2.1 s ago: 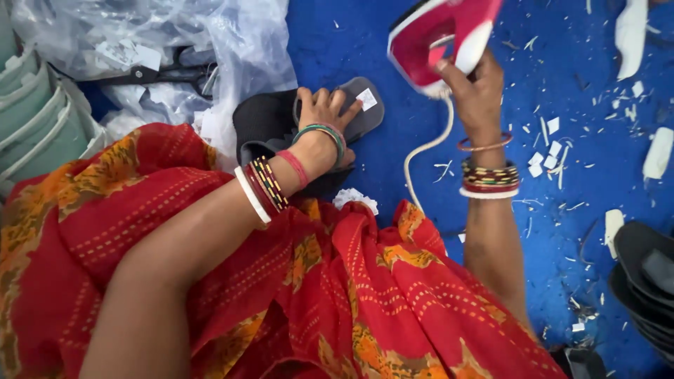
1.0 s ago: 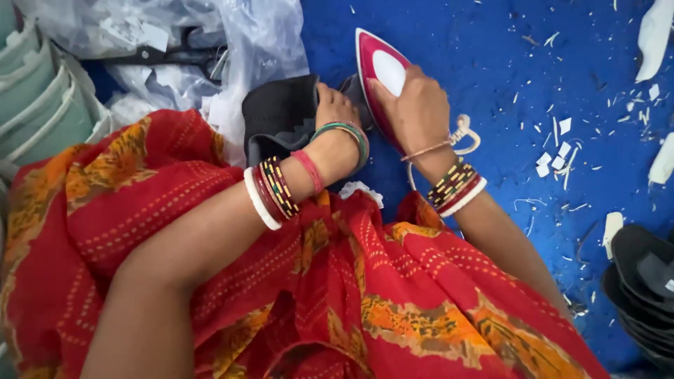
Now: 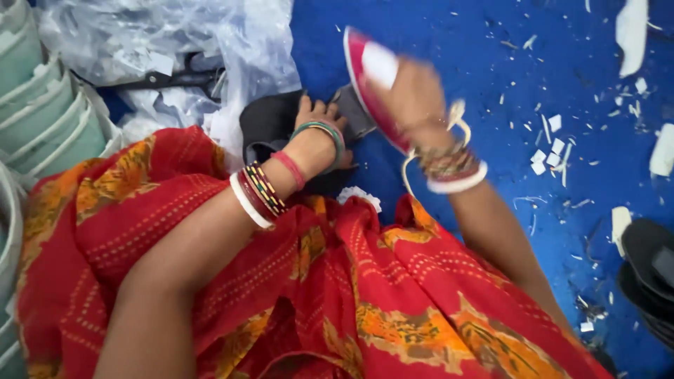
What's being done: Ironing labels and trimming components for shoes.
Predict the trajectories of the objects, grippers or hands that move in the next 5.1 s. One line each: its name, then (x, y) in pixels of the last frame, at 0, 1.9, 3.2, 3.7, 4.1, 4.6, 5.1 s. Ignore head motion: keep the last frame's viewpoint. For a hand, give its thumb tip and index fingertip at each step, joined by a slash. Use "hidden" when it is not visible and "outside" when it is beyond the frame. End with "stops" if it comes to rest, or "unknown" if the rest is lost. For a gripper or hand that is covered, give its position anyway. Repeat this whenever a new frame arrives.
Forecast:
pink and white electric iron: (384, 86) (433, 79) stops
black shoe upper with grey tongue: hidden outside (325, 153) (313, 167) (311, 167) (318, 165) (321, 165)
left hand: (348, 159)/(341, 122) outside (330, 180)/(354, 98) (300, 90)/(327, 83) (284, 72)/(321, 79) (330, 188)/(340, 133) (334, 184)/(339, 122)
right hand: (366, 65)/(397, 62) (626, 242)/(633, 222) (362, 180)/(369, 168) (330, 218)/(318, 192) (333, 220)/(314, 193) (375, 200)/(375, 186) (389, 196)/(382, 194)

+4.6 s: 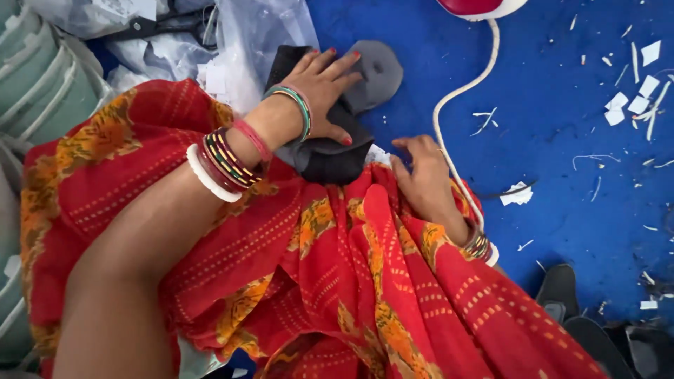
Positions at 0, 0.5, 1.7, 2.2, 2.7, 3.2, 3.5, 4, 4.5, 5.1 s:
black shoe upper with grey tongue: (332, 114) (335, 114) (319, 121) (328, 118) (325, 118) (331, 114) (329, 112) stops
small white label: hidden (398, 156) (335, 60) (383, 64) hidden hidden hidden hidden hidden hidden
small white label: hidden hidden hidden hidden hidden (394, 147) (398, 102) (381, 59) (374, 58) (373, 54)
left hand: (345, 140)/(358, 73) (350, 136)/(357, 59) (369, 143)/(365, 79) (350, 140)/(365, 53) (344, 147)/(357, 63) (347, 143)/(368, 53) (351, 143)/(366, 54) (361, 134)/(361, 63) (360, 133)/(361, 60) (362, 129)/(369, 54)
right hand: (396, 156)/(397, 139) (413, 150)/(406, 148) (344, 52)/(338, 48) (393, 64)/(391, 59) (368, 76)/(369, 66) (392, 151)/(393, 141) (414, 98)/(398, 95) (391, 58)/(387, 51) (378, 52)/(374, 43) (420, 52)/(453, 36)

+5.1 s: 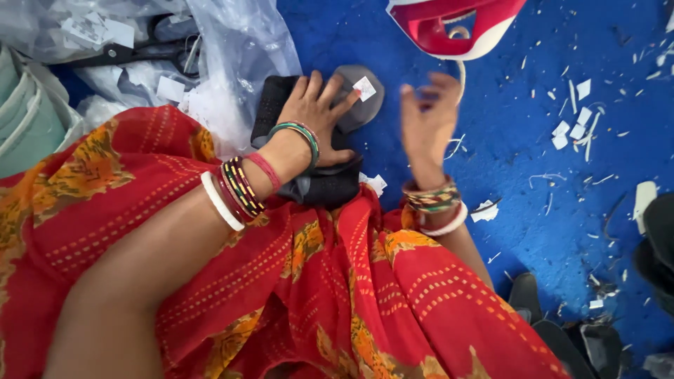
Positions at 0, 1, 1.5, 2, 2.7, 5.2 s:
pink and white electric iron: (456, 25) (386, 57) (380, 75) (374, 87) (366, 35) (450, 14)
black shoe upper with grey tongue: (318, 137) (310, 134) (310, 135) (303, 138) (312, 130) hidden
left hand: (352, 157)/(358, 88) (350, 157)/(338, 108) (351, 163)/(332, 114) (352, 163)/(332, 114) (345, 161)/(329, 104) unknown
right hand: (407, 88)/(436, 75) (355, 47)/(392, 41) (346, 73)/(383, 68) (348, 83)/(385, 79) (338, 26)/(379, 18) unknown

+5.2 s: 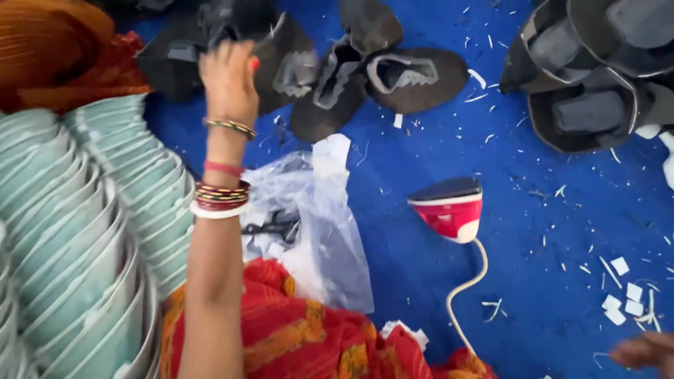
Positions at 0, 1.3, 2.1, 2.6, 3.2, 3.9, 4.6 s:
pink and white electric iron: (450, 208) (450, 208) (450, 208) (450, 208) (450, 208) (411, 236) (399, 238)
black shoe upper with grey tongue: (240, 37) (370, 275) (376, 277) (367, 285) stops
small white label: hidden hidden (446, 303) (401, 250) (404, 247) (397, 248) hidden
left hand: (256, 68)/(258, 59) (385, 298)/(401, 263) (387, 291)/(392, 260) (387, 302)/(399, 253) (389, 299)/(401, 249) (389, 302)/(396, 249) (391, 284)/(389, 272)

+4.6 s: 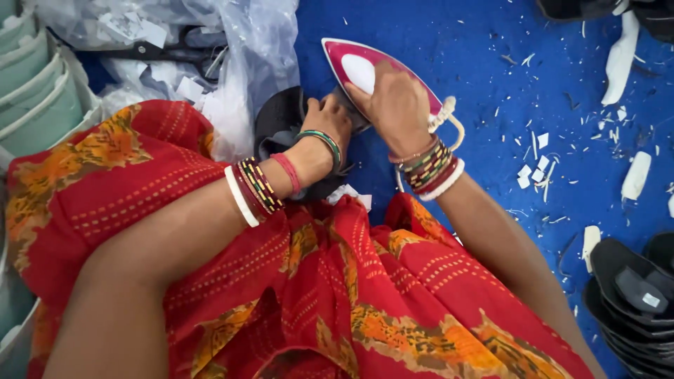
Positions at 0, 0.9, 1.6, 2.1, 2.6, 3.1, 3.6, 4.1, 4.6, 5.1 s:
pink and white electric iron: (377, 84) (383, 38) (437, 63) stops
black shoe upper with grey tongue: (303, 142) (311, 139) (326, 160) hidden hidden hidden hidden hidden hidden hidden
black shoe upper with grey tongue: hidden hidden outside outside hidden (307, 147) (317, 142) (315, 138) (329, 129) (311, 144)
left hand: (338, 144)/(337, 129) (334, 147)/(340, 125) (348, 109)/(356, 94) outside outside outside (330, 184)/(325, 162) (353, 176)/(348, 132) (353, 171)/(356, 145) (355, 187)/(353, 137)
right hand: (348, 83)/(381, 79) (372, 17)/(399, 20) (444, 117)/(432, 104) (606, 90)/(599, 59) unknown

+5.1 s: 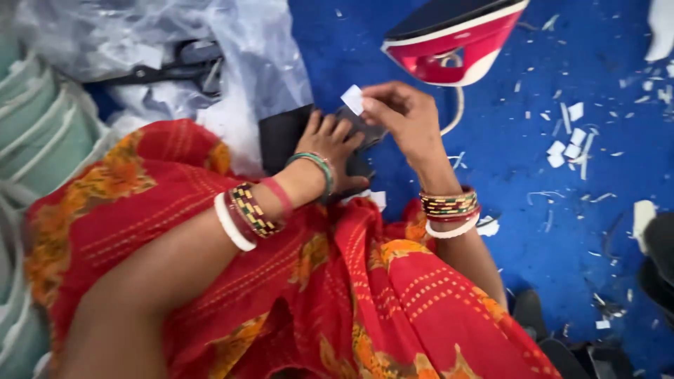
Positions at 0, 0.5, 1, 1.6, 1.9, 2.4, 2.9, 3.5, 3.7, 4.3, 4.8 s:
pink and white electric iron: (455, 42) (455, 42) (455, 42) (454, 38) (426, 78) (380, 64) (372, 78) (375, 66) outside (426, 32) (426, 32)
black shoe upper with grey tongue: (316, 142) (312, 141) (309, 148) (312, 148) (314, 150) (307, 140) (305, 142) (310, 135) (320, 141) (312, 165) hidden
small white label: (353, 100) (385, 123) (364, 111) (366, 108) (367, 112) (365, 105) (365, 105) (365, 105) (365, 105) hidden hidden
left hand: (365, 185)/(359, 131) (365, 182)/(357, 124) (362, 188)/(360, 115) (364, 189)/(359, 111) (363, 192)/(361, 114) (360, 178)/(343, 137) (361, 175)/(342, 141) (365, 171)/(347, 138) (360, 183)/(348, 140) (349, 143)/(342, 125) outside
right hand: (360, 104)/(357, 96) (389, 110)/(380, 106) (369, 107)/(364, 100) (441, 73)/(478, 57) (401, 70)/(426, 68) (353, 64)/(390, 49) (341, 82)/(377, 68) (350, 60)/(391, 50) outside (464, 91)/(454, 79) unknown

